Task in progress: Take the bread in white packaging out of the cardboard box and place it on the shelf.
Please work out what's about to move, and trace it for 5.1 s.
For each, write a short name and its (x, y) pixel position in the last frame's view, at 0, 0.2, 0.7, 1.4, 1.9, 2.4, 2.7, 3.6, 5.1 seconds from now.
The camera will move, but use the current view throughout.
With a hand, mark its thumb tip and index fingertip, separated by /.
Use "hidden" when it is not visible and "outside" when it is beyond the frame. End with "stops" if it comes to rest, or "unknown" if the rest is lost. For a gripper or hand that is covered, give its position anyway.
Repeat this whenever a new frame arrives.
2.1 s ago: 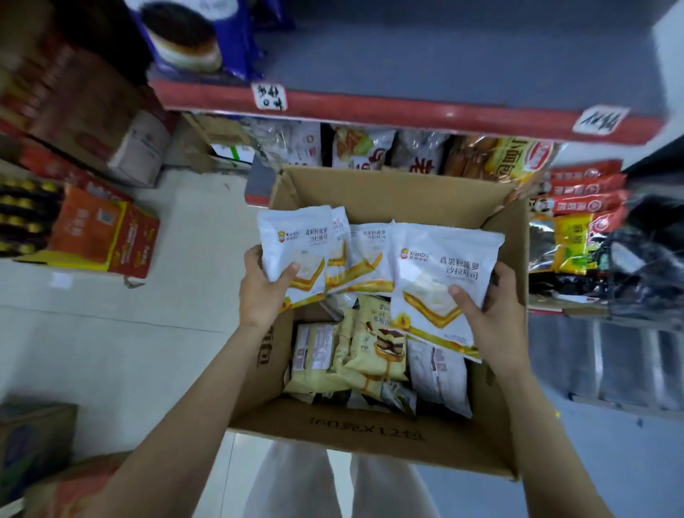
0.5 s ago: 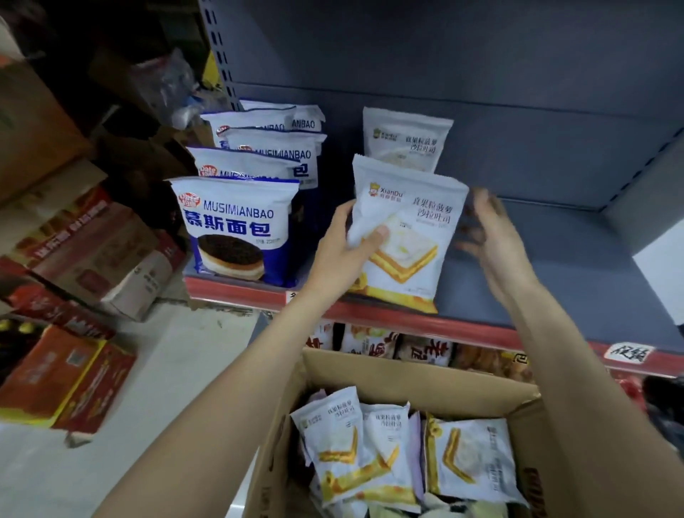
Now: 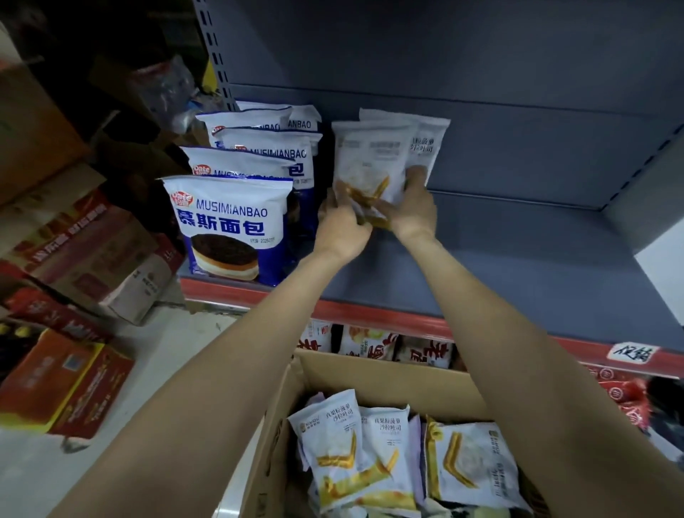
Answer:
white toast bread packet: (371, 171) (371, 176) (368, 152) stops
white toast bread packet: (329, 436) (329, 436) (329, 436) (335, 424) (353, 435) (345, 375) (399, 229) (442, 222) (442, 222)
white toast bread packet: (381, 457) (381, 457) (381, 457) (382, 448) (442, 475) (576, 488) (601, 357) (390, 221) hidden
left hand: (366, 219)/(340, 182) (372, 231)/(362, 199) (362, 417)/(367, 400) (345, 461)/(311, 417) (344, 450)/(339, 427) (326, 384)/(318, 362) (378, 230)/(363, 205) (342, 229)/(333, 203) (361, 489)/(362, 454)
right hand: (375, 200)/(403, 174) (401, 220)/(424, 189) (435, 434)/(429, 414) (382, 450)/(404, 443) (443, 479)/(470, 461) (580, 464)/(601, 426) (598, 347)/(616, 321) (403, 220)/(417, 210) (471, 460)/(486, 485)

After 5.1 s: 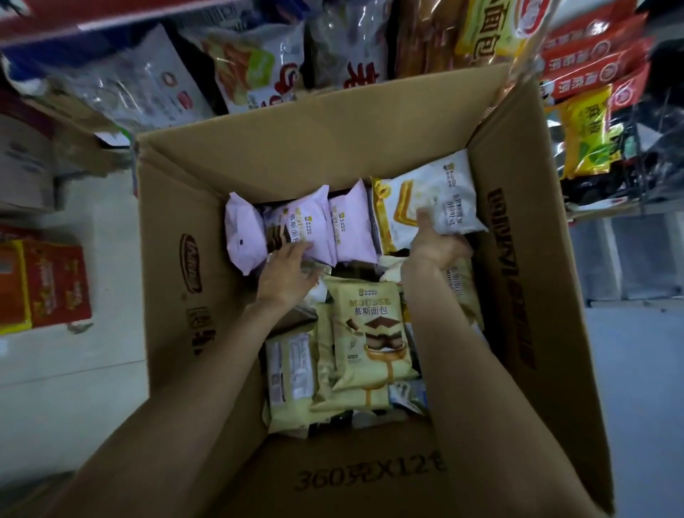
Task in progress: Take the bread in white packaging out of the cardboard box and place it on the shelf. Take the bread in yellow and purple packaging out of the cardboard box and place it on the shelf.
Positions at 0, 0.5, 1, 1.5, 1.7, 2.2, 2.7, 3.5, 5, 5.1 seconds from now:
white toast bread packet: (427, 201) (427, 199) (305, 65) hidden outside outside outside stops
left hand: (315, 272)/(308, 243) (302, 267)/(303, 247) (224, 160)/(178, 43) outside outside outside outside (337, 352)/(327, 337) unknown
right hand: (422, 206)/(444, 227) (411, 219)/(443, 208) (368, 78)/(386, 24) outside outside outside outside (353, 336)/(381, 297) unknown

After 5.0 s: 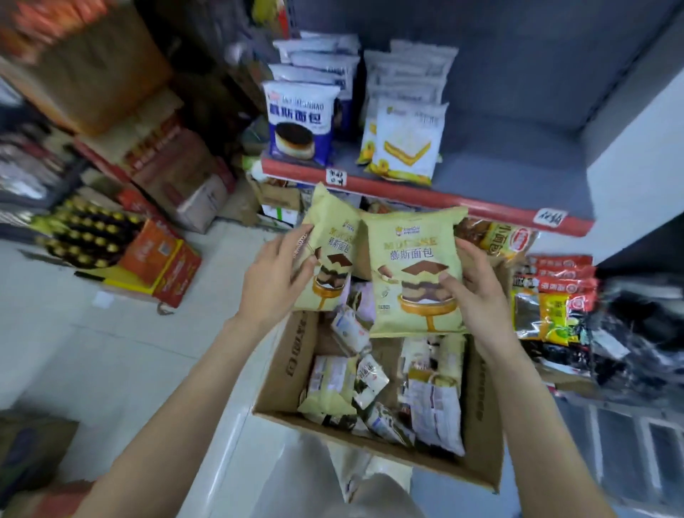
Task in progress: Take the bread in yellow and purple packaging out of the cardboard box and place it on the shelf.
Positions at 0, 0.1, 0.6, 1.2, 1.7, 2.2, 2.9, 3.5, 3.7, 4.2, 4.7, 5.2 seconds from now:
yellow mousse bread packet: (415, 271) (411, 232) outside outside outside outside outside stops
yellow mousse bread packet: (329, 251) (312, 204) outside outside outside outside outside stops
yellow mousse bread packet: (329, 387) (329, 387) (329, 387) (329, 387) (329, 387) (329, 387) (329, 387) (329, 387) (329, 387) (326, 382) (328, 381) (331, 363)
yellow mousse bread packet: (452, 355) (452, 355) (452, 355) (452, 355) (452, 355) (452, 355) (452, 355) (452, 355) (452, 355) (441, 348) (426, 362) (414, 355)
left hand: (315, 257)/(309, 226) (293, 210)/(283, 177) outside outside outside outside outside (361, 338)/(364, 336) (358, 363)/(356, 361) (361, 401)/(342, 359) (356, 399)/(341, 358) (340, 368)/(337, 340)
right hand: (439, 270)/(452, 236) (439, 230)/(450, 189) outside outside outside outside (311, 15)/(315, 18) (448, 388)/(453, 377) (443, 393)/(461, 379) (428, 358)/(430, 352) (416, 363)/(451, 345) (418, 357)/(435, 336)

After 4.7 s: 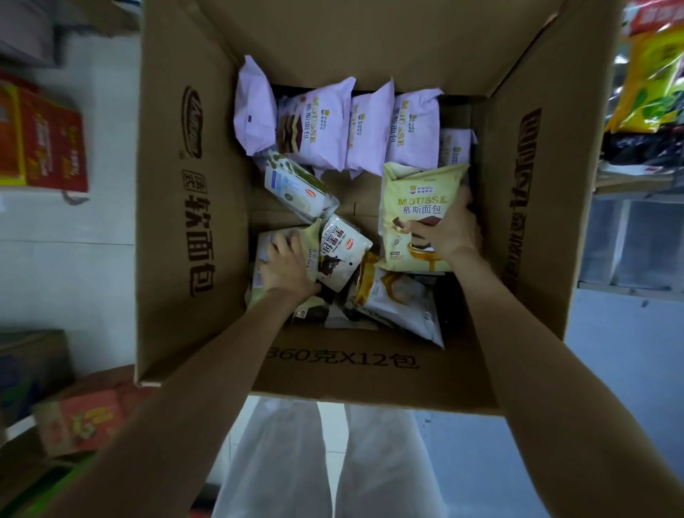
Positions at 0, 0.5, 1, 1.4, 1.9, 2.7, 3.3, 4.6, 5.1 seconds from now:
yellow mousse bread packet: (286, 265) (269, 253) (93, 161) hidden hidden hidden hidden hidden hidden
yellow mousse bread packet: (421, 218) (399, 221) (338, 124) hidden hidden hidden hidden hidden hidden
left hand: (325, 287)/(292, 236) (281, 267)/(267, 221) outside unknown
right hand: (405, 223)/(460, 181) (406, 222)/(436, 177) (465, 50)/outside unknown

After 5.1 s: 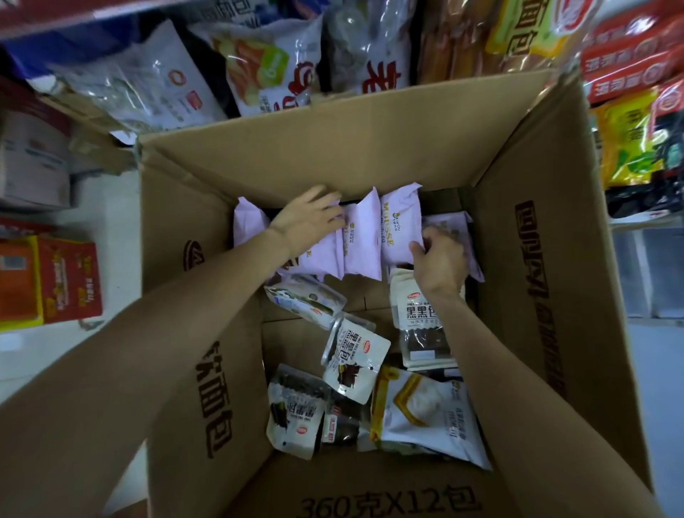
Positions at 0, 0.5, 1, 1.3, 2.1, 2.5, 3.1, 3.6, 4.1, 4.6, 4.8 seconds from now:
purple mousse bread packet: (249, 222) (249, 222) (249, 222) (249, 222) (249, 222) (249, 222) (249, 222) (249, 222) (249, 222) (249, 222) (302, 238)
purple mousse bread packet: (318, 246) (314, 254) (259, 276) (123, 277) hidden outside hidden outside outside stops
purple mousse bread packet: (362, 235) (362, 235) (362, 235) (362, 235) (362, 235) (362, 235) (362, 235) (362, 235) (362, 235) (362, 235) (357, 254)
purple mousse bread packet: (401, 223) (419, 210) (592, 297) hidden hidden hidden hidden hidden hidden hidden hidden
left hand: (296, 235)/(313, 232) (282, 240)/(288, 246) (163, 188)/(185, 189) unknown
right hand: (416, 240)/(424, 236) (446, 223)/(444, 226) outside unknown

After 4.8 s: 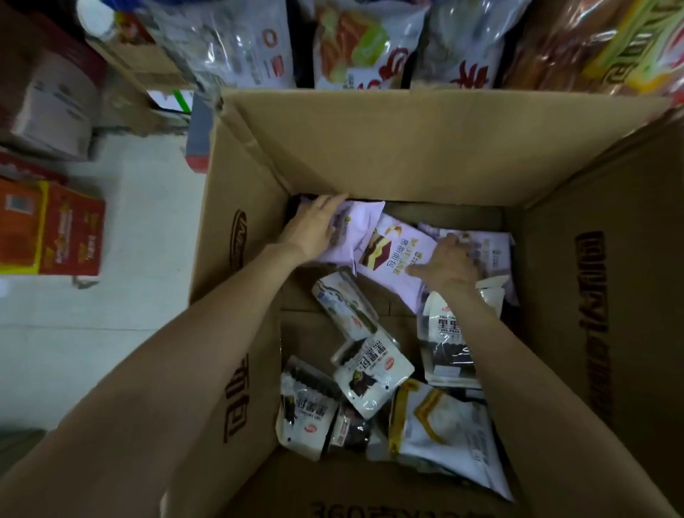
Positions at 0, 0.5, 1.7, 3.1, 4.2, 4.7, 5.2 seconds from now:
purple mousse bread packet: (344, 230) (344, 256) outside hidden hidden hidden hidden
purple mousse bread packet: (398, 256) (415, 251) hidden hidden hidden hidden hidden
purple mousse bread packet: (481, 256) (481, 256) (481, 256) (481, 256) (437, 264) (426, 279) (469, 253)
small white and clear snack pouch: (345, 305) (345, 305) (345, 305) (345, 305) (345, 305) (347, 320) (344, 316)
left hand: (330, 223)/(342, 191) (351, 263)/(361, 229) unknown
right hand: (404, 267)/(450, 240) (442, 238)/(449, 233) unknown

